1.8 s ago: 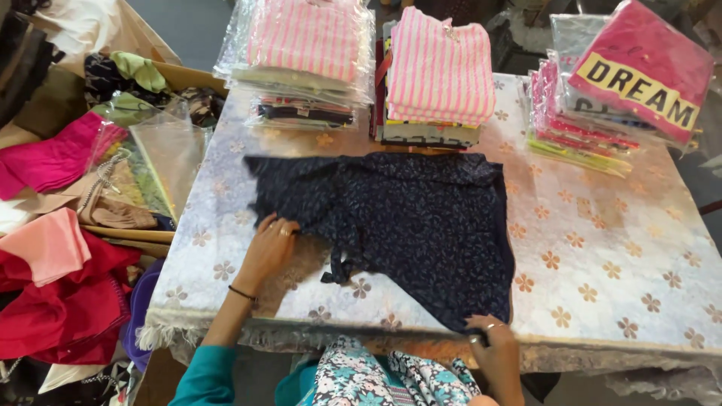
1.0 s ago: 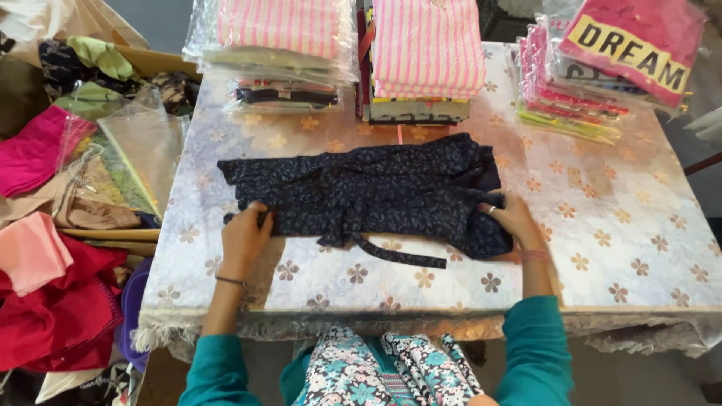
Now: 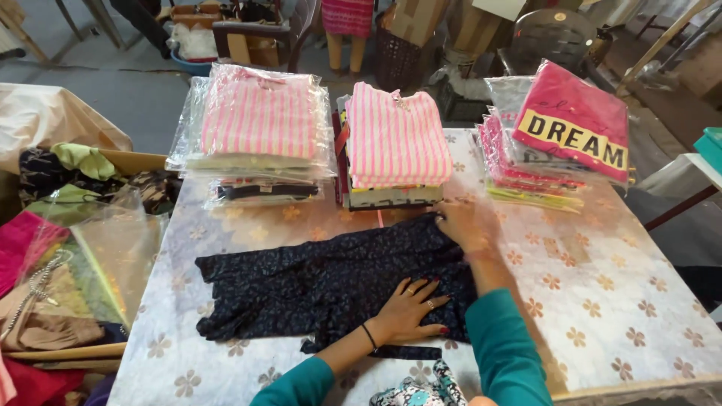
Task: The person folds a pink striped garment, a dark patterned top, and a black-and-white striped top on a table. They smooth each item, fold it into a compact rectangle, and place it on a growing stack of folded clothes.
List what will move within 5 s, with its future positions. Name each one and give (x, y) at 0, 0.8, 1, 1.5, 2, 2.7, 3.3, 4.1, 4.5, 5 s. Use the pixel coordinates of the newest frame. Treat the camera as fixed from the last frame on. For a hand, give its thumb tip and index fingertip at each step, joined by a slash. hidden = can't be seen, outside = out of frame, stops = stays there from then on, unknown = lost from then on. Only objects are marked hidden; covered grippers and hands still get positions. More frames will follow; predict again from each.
left hand: (444, 333)/(447, 300) (441, 323)/(441, 294) (435, 323)/(436, 302) (437, 321)/(444, 303) (452, 321)/(464, 299) (443, 301)/(447, 277) (444, 304)/(446, 275) (443, 304)/(442, 270) (405, 314)/(403, 280) (318, 338)/(319, 331)
right hand: (439, 222)/(435, 213) (466, 316)/(460, 300) (429, 317)/(428, 291) (478, 335)/(497, 315) (489, 325)/(487, 317) (458, 249)/(461, 244) (462, 238)/(458, 231) (452, 267)/(468, 252) (460, 263)/(474, 257) (456, 262)/(472, 255)

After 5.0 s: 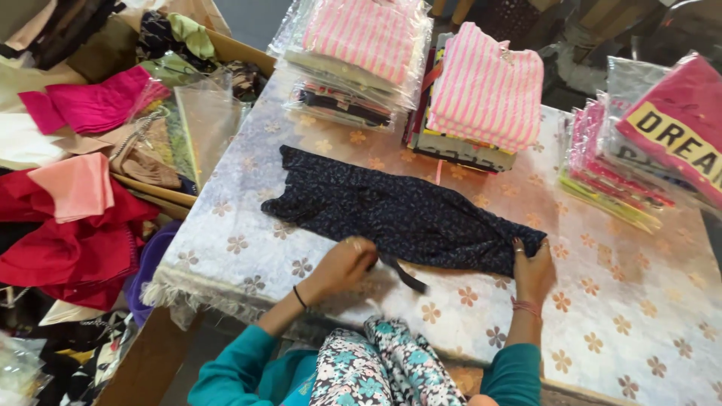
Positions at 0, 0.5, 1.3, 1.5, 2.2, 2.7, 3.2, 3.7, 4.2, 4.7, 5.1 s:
dark navy patterned top: (397, 213) (407, 216) (406, 214) (404, 216) (401, 215) (403, 214) (366, 205) (381, 212) stops
left hand: (371, 256)/(372, 251) (421, 236)/(420, 223) (426, 248)/(421, 242) (438, 241)/(426, 236) (426, 218)/(438, 207) (439, 224)/(448, 203) (350, 154)/(368, 161) (396, 175)/(415, 181) (419, 200)/(448, 219) (426, 219)/(432, 209) (449, 270)/(446, 222)
right hand: (517, 240)/(535, 240) (520, 243)/(542, 239) (523, 244)/(545, 243) (530, 243)/(544, 247) (530, 242)/(544, 247) (529, 222)/(547, 215) (351, 194)/(354, 183) (473, 206)/(476, 189) (453, 231)/(455, 216) (427, 229)/(434, 205) (451, 234)/(455, 216)

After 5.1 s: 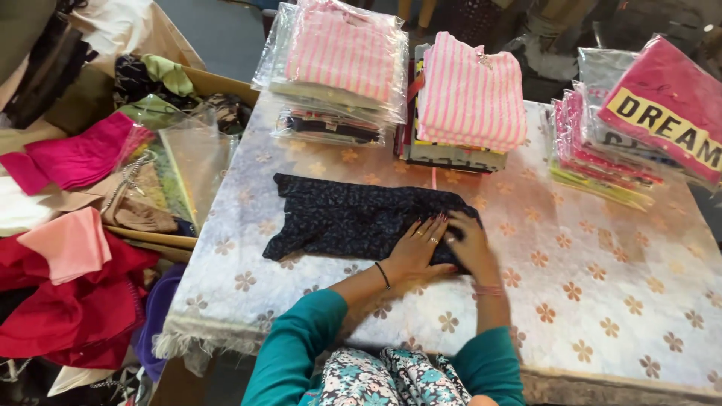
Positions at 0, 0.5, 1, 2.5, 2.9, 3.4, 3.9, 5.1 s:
dark navy patterned top: (375, 221) (374, 221) (402, 219) (375, 212) (369, 216) (373, 217) (370, 221) (364, 221)
left hand: (453, 268)/(443, 221) (448, 267)/(438, 220) (447, 269)/(447, 231) (357, 193)/(349, 194) (365, 193)/(345, 169) (366, 194)/(360, 187) (356, 190)/(339, 199) (387, 213)/(384, 198)
right hand: (449, 232)/(450, 214) (459, 234)/(471, 231) (488, 230)/(507, 217) (363, 245)/(348, 218) (369, 251)/(354, 221) (370, 250)/(355, 224) (369, 252)/(355, 224) (358, 269)/(349, 248)

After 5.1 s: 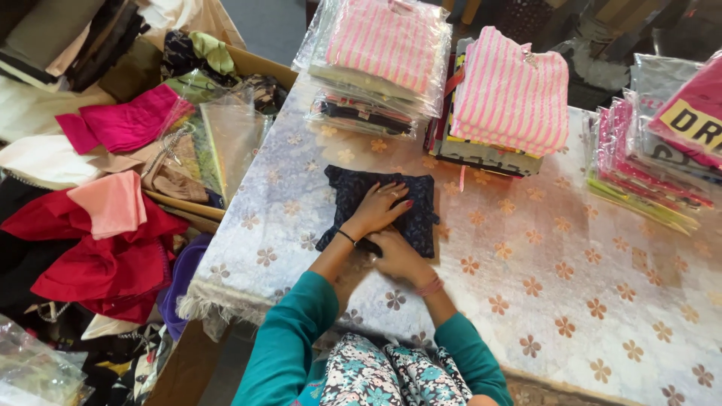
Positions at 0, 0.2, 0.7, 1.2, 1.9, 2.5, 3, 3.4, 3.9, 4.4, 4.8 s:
dark navy patterned top: (384, 212) (383, 212) (382, 209) (382, 212) (388, 214) (424, 227) stops
left hand: (407, 207)/(406, 192) (407, 212)/(408, 191) (383, 195)/(370, 167) (369, 184)/(368, 168) (357, 170)/(367, 164) (388, 175)/(414, 190) (380, 177)/(379, 180) (400, 202)/(383, 203) (401, 205)/(385, 219) (398, 206)/(385, 215) (393, 207)/(382, 216)
right hand: (370, 257)/(364, 236) (389, 219)/(381, 209) (385, 204)/(387, 184) (350, 247)/(358, 209) (374, 232)/(361, 209) (464, 209)/(450, 206) (456, 216)/(453, 210) (452, 217)/(451, 209) (452, 215)/(470, 212) (454, 216)/(464, 221) (458, 217)/(462, 224)

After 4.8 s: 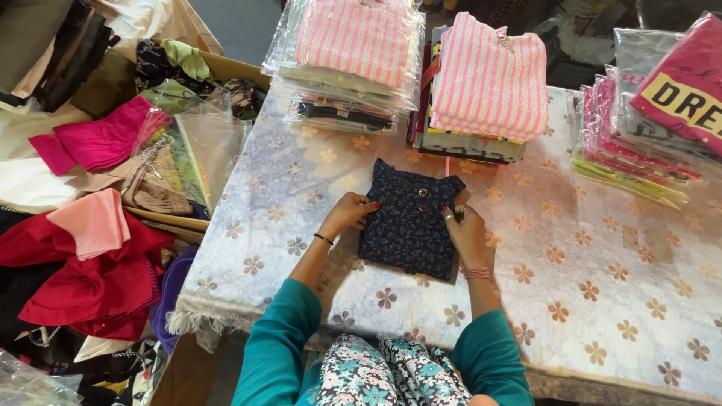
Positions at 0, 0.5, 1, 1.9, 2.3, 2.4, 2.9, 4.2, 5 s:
left hand: (379, 204)/(369, 214) (379, 211)/(367, 221) (380, 212)/(363, 222) (378, 213)/(365, 222) (375, 198)/(365, 210) (369, 185)/(365, 196) (380, 178)/(378, 181) (387, 195)/(381, 201) (376, 213)/(367, 201)
right hand: (445, 208)/(450, 215) (444, 207)/(450, 217) (449, 187)/(453, 189) (465, 188)/(468, 186) (460, 178)/(457, 177) (460, 178)/(457, 175) (453, 185)/(458, 182) (450, 208)/(464, 193) (424, 224)/(445, 195)

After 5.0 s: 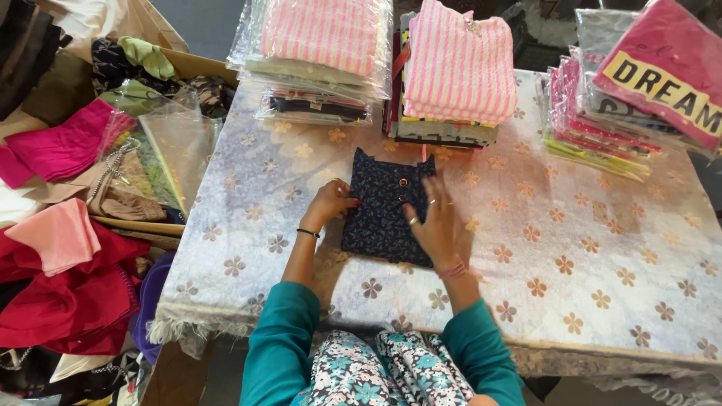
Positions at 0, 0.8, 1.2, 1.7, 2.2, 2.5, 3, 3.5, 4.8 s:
dark navy patterned top: (389, 210) (392, 212) (395, 212) (400, 207) (430, 203) (502, 76) (467, 57) (459, 42) (459, 42)
left hand: (358, 203)/(348, 192) (394, 209)/(393, 184) (394, 198)/(383, 168) (379, 200)/(360, 196) (411, 197)/(409, 152) (482, 66)/outside (459, 45)/(445, 10) (415, 167)/(416, 146) (179, 264)/(166, 263)
right hand: (404, 209)/(423, 179) (390, 229)/(389, 213) (414, 205)/(429, 180) (436, 201)/(442, 201) (465, 204)/(472, 179) (552, 78)/(565, 39) (504, 45)/(512, 25) (524, 148)/(514, 145) (445, 176)/(447, 178)

